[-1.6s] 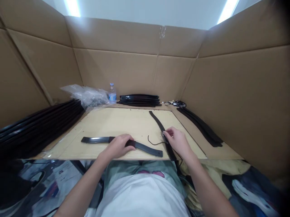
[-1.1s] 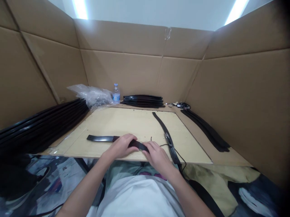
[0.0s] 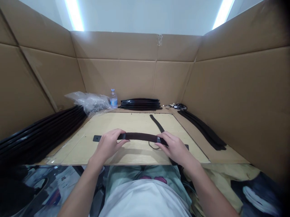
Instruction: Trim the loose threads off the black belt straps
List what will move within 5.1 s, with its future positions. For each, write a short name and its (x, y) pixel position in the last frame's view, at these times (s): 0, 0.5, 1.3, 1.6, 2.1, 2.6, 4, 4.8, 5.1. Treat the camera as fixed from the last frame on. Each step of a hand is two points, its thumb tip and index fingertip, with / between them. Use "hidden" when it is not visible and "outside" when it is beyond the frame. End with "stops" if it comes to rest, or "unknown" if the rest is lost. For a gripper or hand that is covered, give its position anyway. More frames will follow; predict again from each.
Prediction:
left hand: (128, 140)/(125, 134) (129, 140)/(128, 135) (134, 144)/(133, 139) (132, 143)/(130, 137) (132, 143)/(130, 138) (131, 142)/(129, 137) (130, 142)/(128, 137) (130, 141)/(127, 135) (125, 140)/(124, 136)
right hand: (158, 143)/(156, 138) (160, 143)/(156, 137) (156, 146)/(150, 140) (155, 146)/(153, 139) (155, 146)/(152, 140) (156, 145)/(154, 138) (156, 146)/(154, 139) (161, 142)/(159, 137) (164, 140)/(163, 136)

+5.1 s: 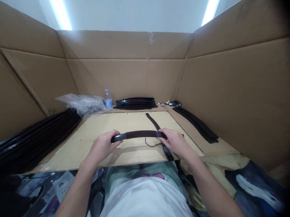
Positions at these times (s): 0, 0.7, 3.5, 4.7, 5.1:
black strap with thread-wrapped middle: (140, 134) (141, 135) hidden (71, 136) (69, 137)
left hand: (120, 141)/(120, 137) (108, 141)/(111, 142) unknown
right hand: (160, 137)/(158, 133) (170, 129)/(171, 126) (164, 138)/(164, 133) (164, 139)/(164, 135) (163, 139)/(163, 135)

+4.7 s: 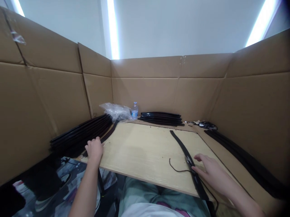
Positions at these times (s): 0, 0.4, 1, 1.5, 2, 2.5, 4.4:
black strap with thread-wrapped middle: (106, 136) (104, 137) (100, 139) (102, 139) (106, 138) (110, 138) (115, 118)
clear plastic bag: (117, 112) (117, 112) (117, 112) (117, 112) (117, 112) (117, 112) (122, 105)
left hand: (103, 142)/(100, 140) (101, 145)/(99, 144) (91, 149)/(93, 148) (96, 145)/(99, 145) unknown

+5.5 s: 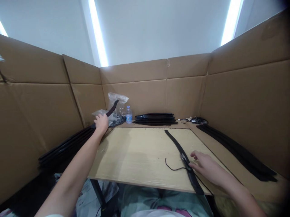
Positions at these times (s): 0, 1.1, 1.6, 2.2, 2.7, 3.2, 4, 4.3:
black strap with thread-wrapped middle: (107, 115) (95, 124) (89, 118) (99, 141) (97, 146) hidden hidden hidden
clear plastic bag: (113, 108) (108, 113) stops
left hand: (104, 118)/(104, 118) (97, 123)/(96, 122) (89, 121)/(89, 120) (93, 150)/(96, 149) (93, 154)/(94, 152) unknown
right hand: (191, 163)/(191, 159) (193, 162)/(193, 159) (193, 162)/(193, 158) (193, 162)/(193, 159) (193, 163)/(193, 159) (193, 162)/(193, 159) (185, 167)/(187, 158) (189, 166)/(188, 159)

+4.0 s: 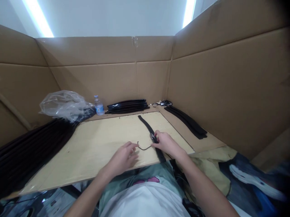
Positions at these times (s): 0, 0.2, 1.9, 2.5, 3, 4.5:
plain black strap: (154, 138) (155, 138) hidden (155, 135) (147, 123) (163, 143)
black thread: (145, 149) (150, 146) (149, 147) (149, 145) (146, 149) (106, 166)
black thread snips: (154, 139) (153, 138) (166, 133) stops
left hand: (135, 154)/(139, 147) (143, 150)/(147, 148) (137, 149)/(141, 145) (141, 135)/(141, 137) (125, 122)/(124, 122) (81, 139)/(81, 138)

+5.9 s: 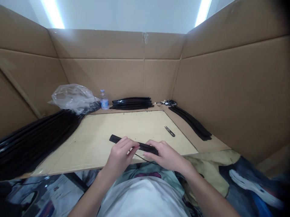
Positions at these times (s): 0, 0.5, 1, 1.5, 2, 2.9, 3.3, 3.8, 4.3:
plain black strap: (156, 151) (156, 151) (156, 151) (156, 151) (156, 151) (154, 150) (156, 146) (160, 145) (159, 153)
black thread: (145, 160) (144, 161) (144, 160) (145, 160) (144, 161) (128, 160) (145, 161) (145, 153) (143, 161)
left hand: (137, 148)/(140, 149) (139, 149)/(140, 150) (138, 149)/(139, 149) (138, 148)/(139, 150) (138, 149)/(140, 151) (118, 137)/(118, 140) (139, 148)/(141, 150) (136, 157)/(142, 159) (136, 152)/(137, 154)
right hand: (145, 154)/(145, 151) (144, 152)/(150, 154) (144, 153)/(149, 153) (145, 149)/(150, 152) (145, 148)/(150, 153) (148, 151)/(154, 154) (150, 145)/(154, 150) (150, 142)/(155, 146) (144, 152)/(151, 154)

